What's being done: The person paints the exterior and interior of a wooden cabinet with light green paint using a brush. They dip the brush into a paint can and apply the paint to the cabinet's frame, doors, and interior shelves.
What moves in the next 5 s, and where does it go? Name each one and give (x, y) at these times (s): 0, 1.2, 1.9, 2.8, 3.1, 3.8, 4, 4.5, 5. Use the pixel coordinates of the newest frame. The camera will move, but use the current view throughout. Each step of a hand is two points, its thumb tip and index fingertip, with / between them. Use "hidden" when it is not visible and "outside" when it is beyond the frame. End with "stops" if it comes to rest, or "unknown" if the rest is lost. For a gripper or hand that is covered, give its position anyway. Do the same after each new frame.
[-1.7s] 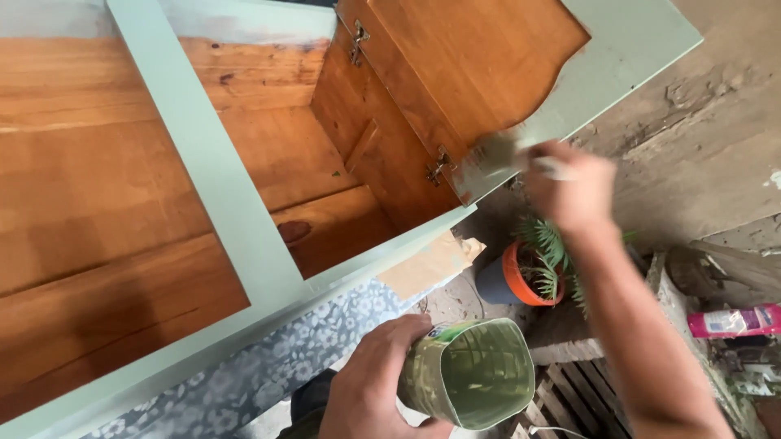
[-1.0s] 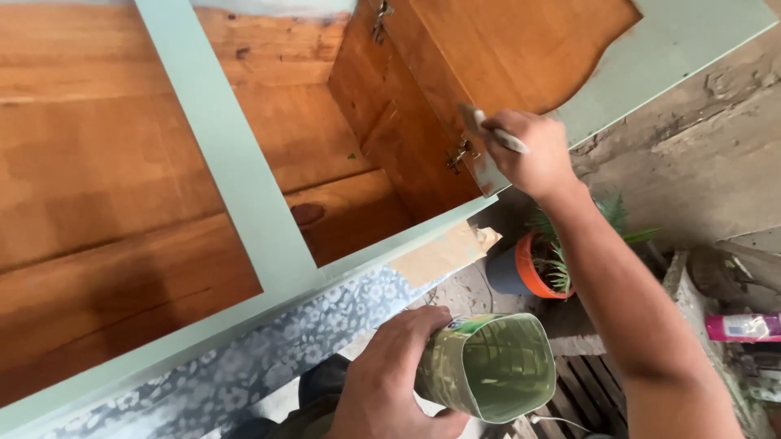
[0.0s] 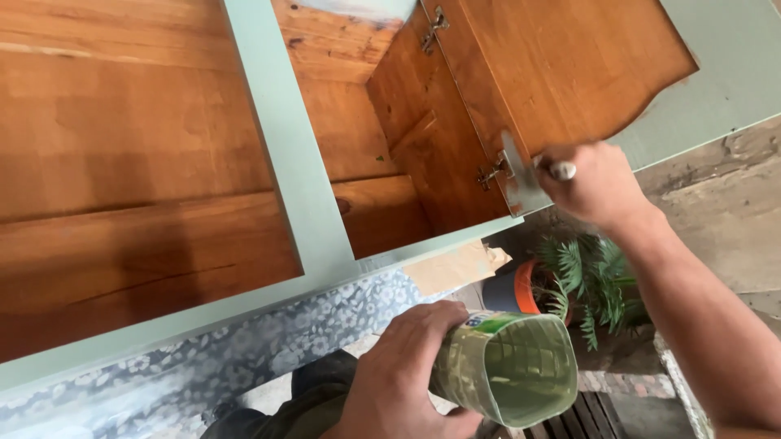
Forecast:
white-handled paintbrush: (543, 168) (540, 145) (542, 199) (556, 196) (554, 204) (573, 193) (623, 176) (639, 189) (586, 212)
cut plastic container of green paint: (509, 368) (513, 365) (517, 376) (522, 384) (537, 399) (537, 398) (536, 398) (534, 392) (525, 391)
left hand: (481, 399)/(464, 313) (485, 401)/(469, 310) (487, 409)/(477, 323) (491, 420)/(482, 330) (499, 430)/(498, 344) (505, 428)/(500, 341) (503, 428)/(502, 341) (503, 422)/(501, 336) (502, 422)/(492, 329)
right hand: (539, 160)/(550, 177) (544, 145)/(549, 158) (532, 190)/(548, 204) (553, 193)/(555, 203) (555, 205)/(558, 217) (585, 194)/(574, 191) (614, 167)/(618, 172) (628, 193)/(618, 200) (565, 209)/(562, 204)

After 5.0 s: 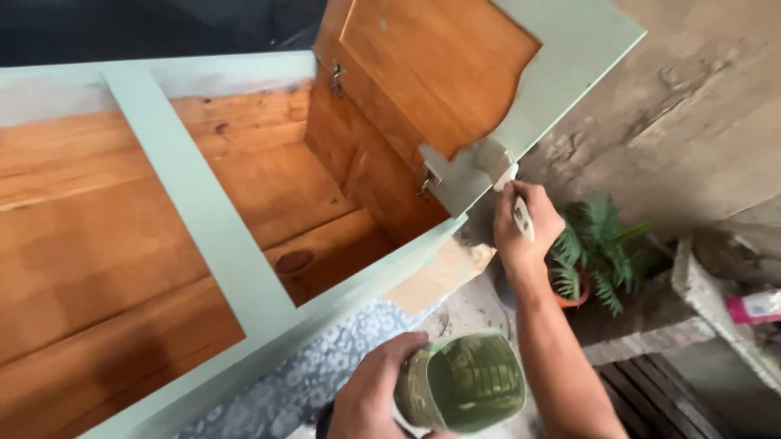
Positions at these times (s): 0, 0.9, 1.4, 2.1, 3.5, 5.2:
white-handled paintbrush: (512, 193) (464, 185) (506, 185) (564, 180) (590, 61) (543, 216)
cut plastic container of green paint: (464, 383) (424, 382) (435, 402) (451, 403) (427, 381) (490, 342)
left hand: (449, 420)/(422, 334) (416, 425)/(394, 342) outside/(402, 356) outside/(416, 366) (441, 415)/(404, 337) (516, 368)/(457, 319)
right hand: (492, 196)/(491, 192) (464, 190)/(466, 194) (521, 181)/(512, 187) (558, 196)/(550, 208) (588, 57)/(578, 78) (554, 230)/(540, 222)

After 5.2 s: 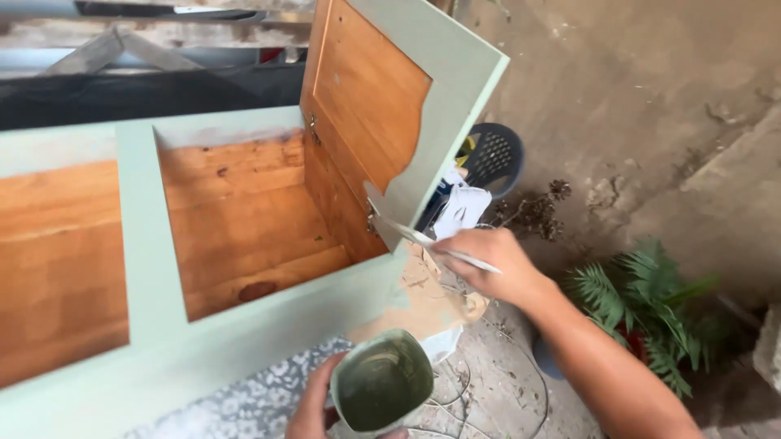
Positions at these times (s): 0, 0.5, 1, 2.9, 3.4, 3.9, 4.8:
white-handled paintbrush: (432, 244) (544, 179) (555, 116) outside outside (294, 10) (413, 144)
cut plastic container of green paint: (381, 384) (416, 354) (448, 328) hidden hidden hidden (490, 166)
right hand: (440, 259)/(433, 251) (544, 198)/(535, 187) (543, 108)/(544, 109) outside outside outside/(297, 2) (412, 144)/(412, 140)

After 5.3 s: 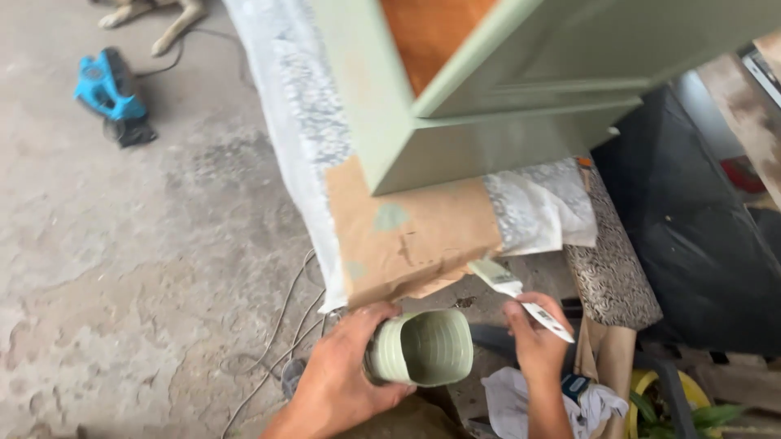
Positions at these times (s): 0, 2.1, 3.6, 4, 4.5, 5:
white-handled paintbrush: (519, 296) outside outside outside outside outside
cut plastic container of green paint: (421, 349) outside outside outside outside outside
left hand: (411, 393)/(400, 315) outside outside outside outside outside
right hand: (513, 306)/(521, 302) outside outside outside outside outside

